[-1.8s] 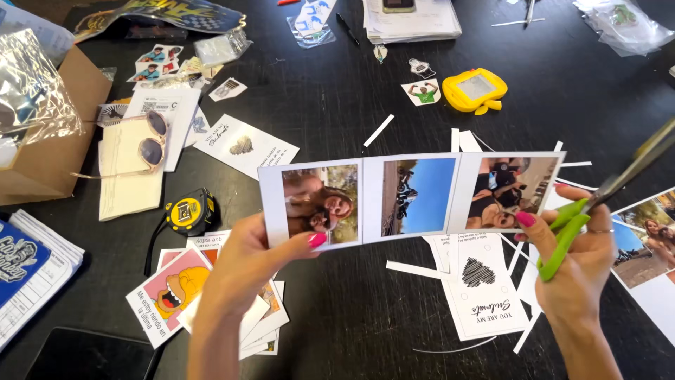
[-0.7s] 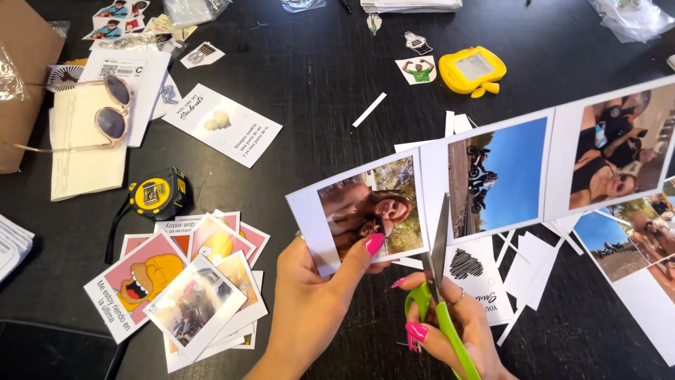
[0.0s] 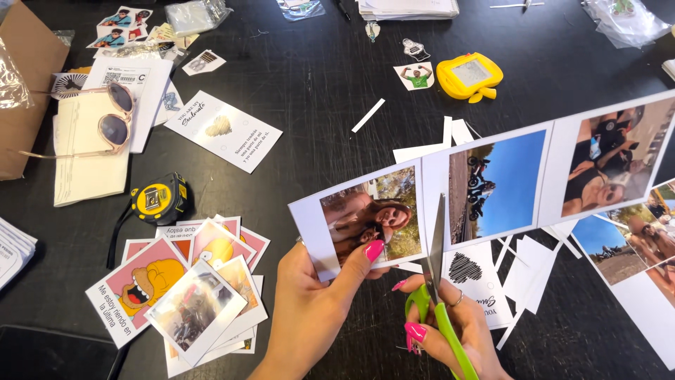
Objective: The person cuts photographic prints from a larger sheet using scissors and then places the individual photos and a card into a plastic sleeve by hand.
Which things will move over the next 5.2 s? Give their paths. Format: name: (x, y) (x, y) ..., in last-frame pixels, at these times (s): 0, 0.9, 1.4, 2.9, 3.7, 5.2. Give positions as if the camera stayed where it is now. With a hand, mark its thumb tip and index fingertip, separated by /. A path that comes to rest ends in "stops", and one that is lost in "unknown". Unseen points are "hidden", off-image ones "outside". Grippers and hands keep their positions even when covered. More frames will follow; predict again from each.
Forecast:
green-handled scissors: (433, 287) (433, 286) (434, 285) (402, 320) (431, 318) (455, 307)
photo print of a couple under trees: (362, 222) (365, 222) (366, 221) (297, 326) (322, 335) (208, 333)
photo print of a motorcycle under blue sky: (489, 190) (492, 191) (488, 189) (332, 250) (340, 285) (219, 239)
photo print of a couple in black tops: (610, 159) (609, 163) (600, 161) (352, 186) (372, 245) (251, 150)
left hand: (374, 246)/(368, 202) (376, 248)/(373, 206) (375, 250)/(372, 209) (269, 284)/(319, 246) (276, 299)/(336, 281) (156, 301)/(185, 260)
right hand: (409, 321)/(402, 288) (415, 319)/(403, 294) (414, 316)/(405, 295) (407, 351)/(390, 342) (414, 348)/(412, 314) (463, 340)/(433, 312)

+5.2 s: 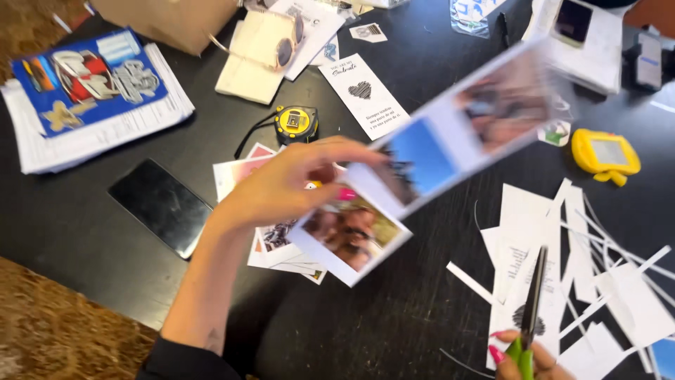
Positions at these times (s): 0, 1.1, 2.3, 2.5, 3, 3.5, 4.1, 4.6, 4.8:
green-handled scissors: (526, 338) (578, 228) (453, 278) (454, 279) (455, 283) (454, 285) (454, 285) (463, 284) (471, 284)
photo print of a couple under trees: (348, 234) (334, 240) stops
photo print of a motorcycle under blue sky: (415, 164) (510, 253) (422, 192) (424, 194) (423, 198) (422, 197) (424, 197) (434, 209) (442, 218)
photo print of a couple in black tops: (502, 106) (454, 177) (343, 183) (342, 185) (336, 189) (335, 188) (336, 191) (345, 199) (354, 206)
left hand: (335, 186)/(378, 167) (509, 286)/(494, 235) (441, 211)/(443, 207) (443, 215)/(443, 210) (442, 220)/(442, 216) (440, 219)/(443, 215) (441, 220)/(442, 212) (448, 231)/(451, 227) (456, 243)/(458, 240)
right hand: (523, 369)/(499, 332) (552, 254)/(569, 213) (425, 300)/(424, 281) (426, 300)/(425, 284) (427, 303)/(426, 289) (426, 303)/(426, 290) (427, 305)/(426, 294) (430, 302)/(433, 288) (439, 300)/(440, 289)

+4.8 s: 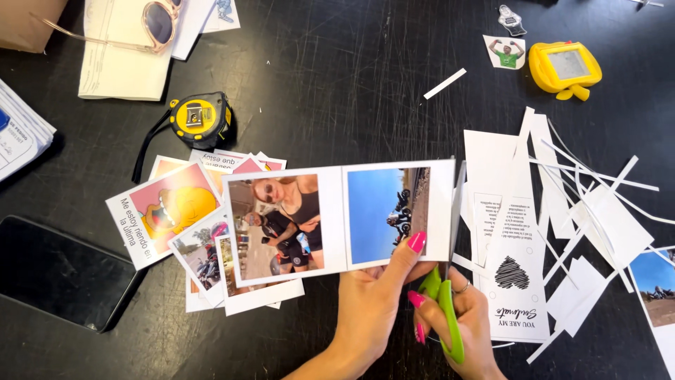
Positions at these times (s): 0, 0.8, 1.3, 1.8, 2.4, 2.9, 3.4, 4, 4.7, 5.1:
green-handled scissors: (445, 270) (445, 269) (444, 268) (567, 235) (427, 283) (434, 281) stops
photo print of a motorcycle under blue sky: (395, 213) (396, 218) (397, 218) (470, 226) (457, 164) (493, 185) stops
photo print of a couple in black tops: (284, 226) (289, 229) (291, 228) (382, 217) (355, 189) (377, 202) (379, 203) (379, 203) (380, 205) (384, 205)
left hand: (417, 244)/(419, 234) (420, 244)/(421, 232) (419, 245)/(421, 242) (447, 255)/(431, 224) (396, 224)/(377, 188) (408, 233)/(403, 211) (412, 234)/(405, 214) (411, 234)/(407, 217) (410, 233)/(409, 216) (417, 239)/(412, 212)
right hand: (414, 297)/(413, 283) (419, 295)/(412, 278) (417, 292)/(413, 286) (504, 257)/(532, 229) (404, 329)/(396, 283) (407, 315)/(403, 285) (406, 314)/(404, 285) (407, 307)/(405, 289) stops

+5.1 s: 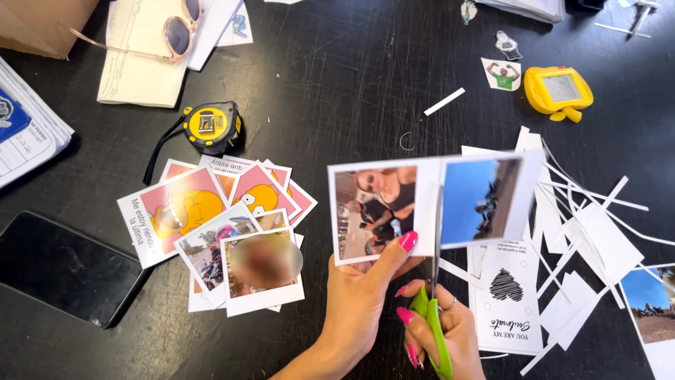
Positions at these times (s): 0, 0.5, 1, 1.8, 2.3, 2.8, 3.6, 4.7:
green-handled scissors: (431, 288) (453, 277) (451, 276) (426, 268) (554, 251) (538, 251) (581, 275) (608, 255)
photo print of a motorcycle under blue sky: (487, 199) (507, 226) (503, 225) (446, 236) (446, 236) (457, 249) (358, 308) hidden
photo print of a couple in black tops: (383, 210) (411, 231) (409, 231) (373, 218) (437, 244) (422, 251) (335, 302) hidden
left hand: (413, 242)/(409, 218) (436, 261)/(433, 263) (434, 260)/(432, 255) (400, 239)/(382, 212) (442, 294)/(430, 276) (437, 254)/(432, 203) (339, 306)/(336, 255) (499, 197)/(494, 152)
right hand: (402, 311)/(403, 293) (419, 298)/(423, 288) (420, 297)/(418, 283) (407, 297)/(404, 288) (524, 274)/(526, 246) (513, 280)/(521, 249) (550, 296)/(555, 267) (580, 269)/(605, 254)

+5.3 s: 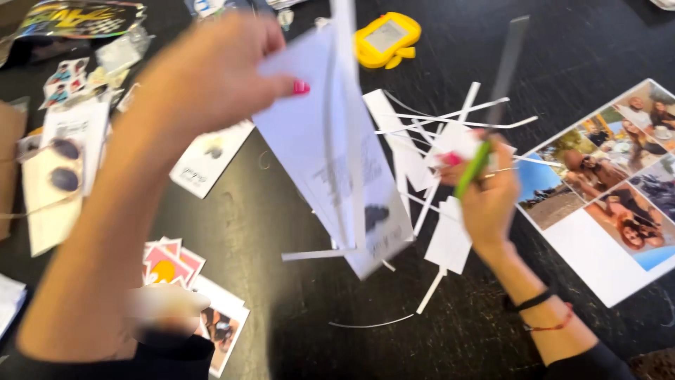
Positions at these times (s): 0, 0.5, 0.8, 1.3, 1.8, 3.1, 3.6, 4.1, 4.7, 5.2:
green-handled scissors: (487, 141) (481, 152) (362, 160) (292, 213) (312, 287) (272, 273) (317, 230) (327, 226) (352, 215) (245, 306)
long white Soulmate card with heart: (373, 216) (169, 18) (297, 110) (255, 255) (127, 272) (169, 269) (140, 266) (141, 268) (206, 268) (91, 313)
left hand: (296, 90)/(274, 89) outside (205, 294)/(192, 277) (267, 318)/(280, 323) (162, 260)/(184, 251) (167, 284)/(188, 262) (159, 261)/(173, 244) (164, 260)/(178, 243) (219, 286)/(238, 255) (141, 276)/(142, 248)
right hand: (452, 164)/(469, 138) (439, 174)/(452, 151) (328, 195)/(342, 164) (300, 254)/(293, 225) (304, 318)/(300, 301) (256, 309)/(263, 267) (304, 243)/(305, 225) (311, 241)/(314, 222) (314, 235)/(336, 214) (233, 350)/(236, 314)

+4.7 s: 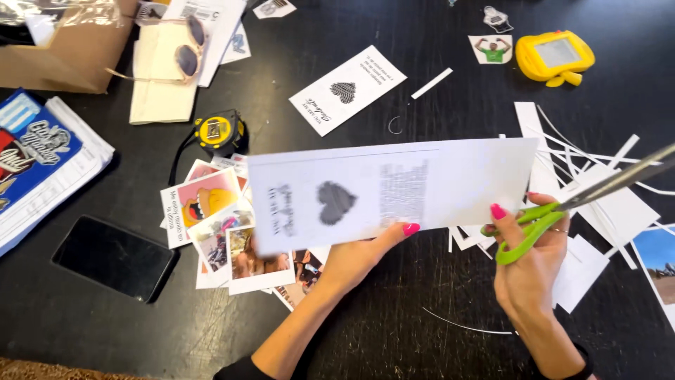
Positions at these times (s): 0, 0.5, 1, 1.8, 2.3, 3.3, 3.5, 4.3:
green-handled scissors: (561, 208) (402, 254) (417, 251) (417, 249) (419, 251) (421, 253) (420, 254) (432, 247)
long white Soulmate card with heart: (336, 202) (240, 198) (290, 199) (292, 201) (294, 203) (296, 204) (300, 205) (320, 212)
left hand: (410, 224)/(398, 202) (335, 182)/(322, 156) (373, 205)/(381, 191) (370, 207)/(380, 189) (371, 211)/(382, 192) (372, 213)/(382, 194) (373, 216)/(384, 197) (391, 228)/(400, 218)
right hand: (496, 212)/(529, 200) (385, 291)/(378, 258) (390, 281)/(389, 253) (390, 276)/(391, 256) (391, 276)/(392, 261) (393, 276)/(396, 268) (393, 278)/(394, 271) (403, 269)/(407, 271)

